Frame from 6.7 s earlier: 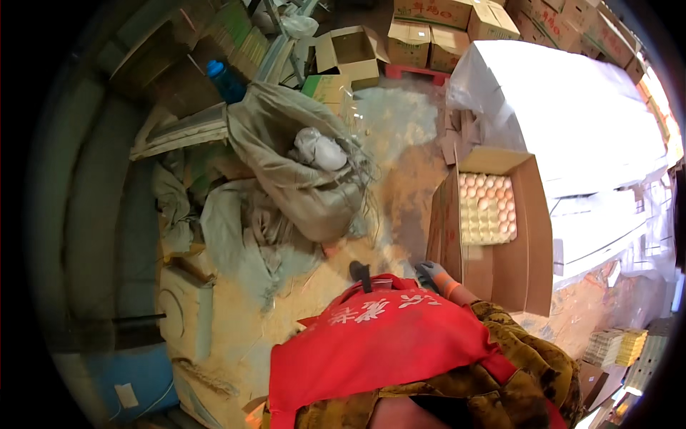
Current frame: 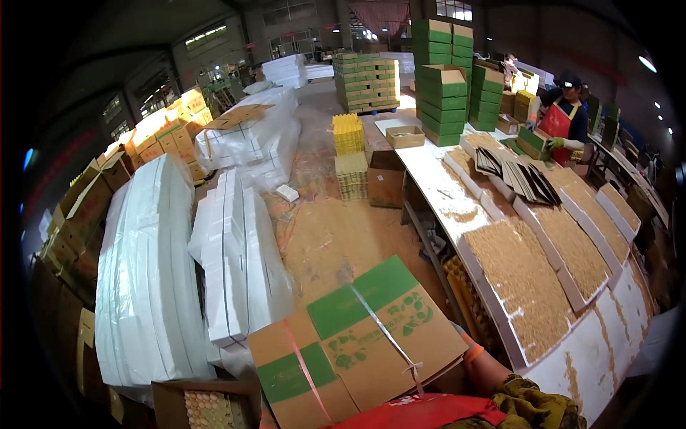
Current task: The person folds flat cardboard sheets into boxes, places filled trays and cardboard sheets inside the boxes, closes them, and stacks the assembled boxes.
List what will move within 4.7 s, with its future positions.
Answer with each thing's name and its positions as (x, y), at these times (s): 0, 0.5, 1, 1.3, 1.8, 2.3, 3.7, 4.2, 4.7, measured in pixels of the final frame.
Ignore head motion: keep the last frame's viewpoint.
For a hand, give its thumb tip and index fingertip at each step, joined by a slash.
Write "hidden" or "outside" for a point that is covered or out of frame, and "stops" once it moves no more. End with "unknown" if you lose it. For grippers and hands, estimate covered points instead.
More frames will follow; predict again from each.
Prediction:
bundle of flat green and brown cartons: hidden (375, 226) (394, 196) (399, 182) (423, 177) (436, 175) (434, 172) (434, 172) (426, 166)
green and brown cardboard box: hidden hidden hidden hidden hidden hidden hidden (445, 175) (427, 173)

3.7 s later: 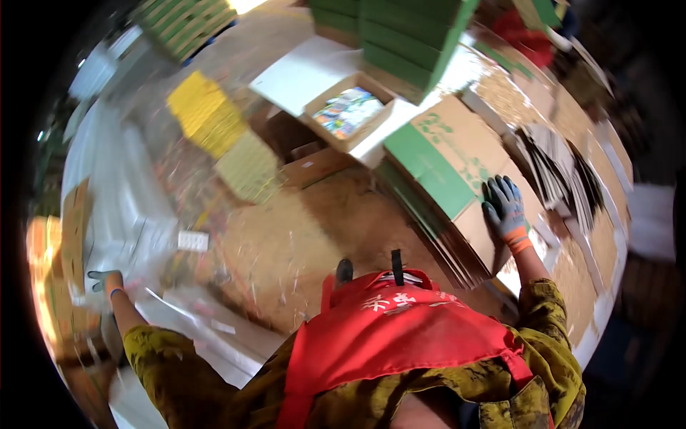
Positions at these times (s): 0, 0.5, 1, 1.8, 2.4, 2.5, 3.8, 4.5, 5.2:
bundle of flat green and brown cartons: (450, 188) (450, 188) (457, 204) (449, 206) stops
green and brown cardboard box: hidden (471, 185) (453, 203) (458, 184) (507, 163) (505, 163) (491, 161) (492, 161) (479, 169)
left hand: (118, 267)/(110, 265) (401, 104)/(401, 113) (374, 184)/(382, 178) (406, 139)/(395, 128) (486, 123)/(476, 112) (489, 116)/(476, 106) (484, 90)/(483, 81) (468, 101)/(472, 121) (485, 106)/(458, 72)
right hand: (495, 208)/(498, 185) (530, 263)/(520, 264) (510, 245)/(508, 235) (523, 215)/(528, 212) (566, 211)/(564, 202) (565, 209)/(562, 200) (555, 246)/(565, 227) (535, 209)/(542, 182) (513, 215)/(525, 183)

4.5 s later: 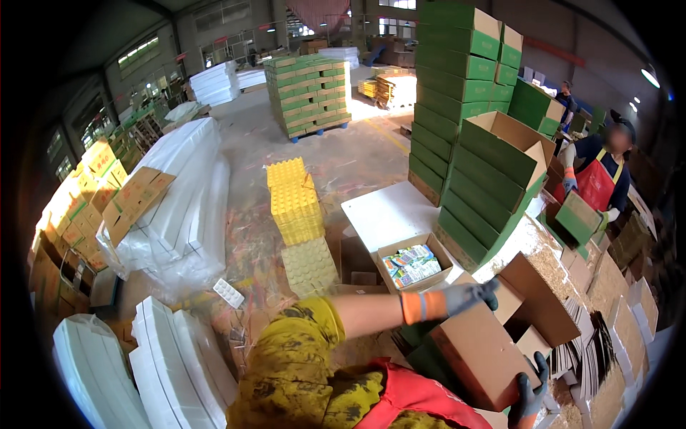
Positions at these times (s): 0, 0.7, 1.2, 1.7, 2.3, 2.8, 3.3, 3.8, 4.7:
green and brown cardboard box: (498, 338) (488, 343) (531, 323) (459, 321) (473, 326) (481, 334) (470, 369) (466, 350) (466, 350)
white foam tray filled with husks: outside outside outside outside outside (579, 381) (518, 338) (510, 337) (492, 347)
left hand: (495, 290)/(496, 303) (511, 291)/(499, 258) (482, 250)/(498, 253) (444, 263)/(448, 249) (464, 274)/(467, 261) (481, 280)/(478, 267) (487, 283)/(491, 283) (436, 273)/(443, 264) (401, 228)/(400, 232)
right hand: (524, 378)/(540, 356) (504, 381)/(523, 357) (572, 364)/(568, 348) (511, 408)/(542, 394) outside outside (557, 367)/(567, 346) (538, 361)/(549, 349) (583, 387)/(594, 373)

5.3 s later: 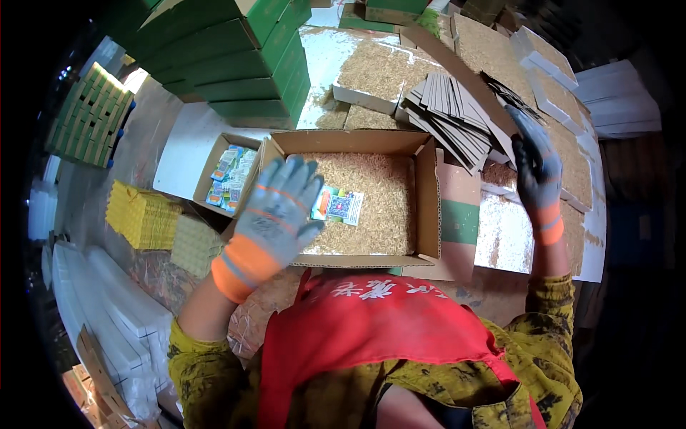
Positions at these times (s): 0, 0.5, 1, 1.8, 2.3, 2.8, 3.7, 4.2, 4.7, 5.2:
green and brown cardboard box: (352, 198) (355, 199) (370, 189) (362, 197) (365, 199) (372, 192) (371, 145) outside outside outside
gray cardboard sheet: (466, 80) (324, 202) (371, 190) (369, 199) (374, 203) (384, 191) (396, 134) outside hidden hidden
left hand: (312, 226)/(318, 187) (277, 186)/(278, 164) (332, 201)/(306, 178) (307, 193)/(303, 175) (318, 204)/(307, 179) (312, 189)/(300, 172) (225, 155)/(234, 139) (152, 31)/(170, 22) (185, 28)/(182, 30) (192, 64)/(178, 63)
right hand: (519, 139)/(514, 115) (393, 239)/(375, 221) (408, 198)/(416, 181) (426, 202)/(417, 188) (424, 204)/(422, 185) (432, 222)/(430, 203) (449, 169)/(425, 154) outside outside (346, 31)/(346, 23)

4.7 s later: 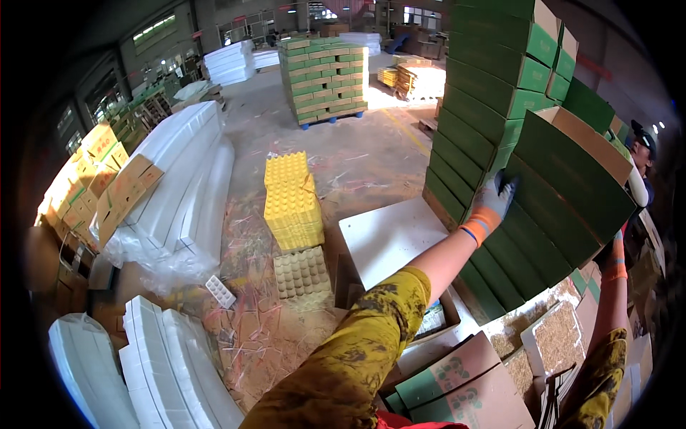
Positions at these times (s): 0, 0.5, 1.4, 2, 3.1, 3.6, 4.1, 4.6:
green and brown cardboard box: (568, 182) (565, 161) stops
green and brown cardboard box: (477, 397) (477, 397) (525, 399) (510, 427) (497, 420) (475, 427) (493, 404) (456, 386)
left hand: (516, 181)/(507, 172) (504, 233)/(491, 208) (498, 391)/(505, 342) (517, 396)/(516, 378) (515, 399)/(512, 387) (491, 393)/(478, 355) (457, 330)/(467, 345) (469, 362)/(476, 339)
right hand: (612, 214)/(600, 209) (586, 326)/(587, 309) outside outside/(571, 409) outside outside outside outside

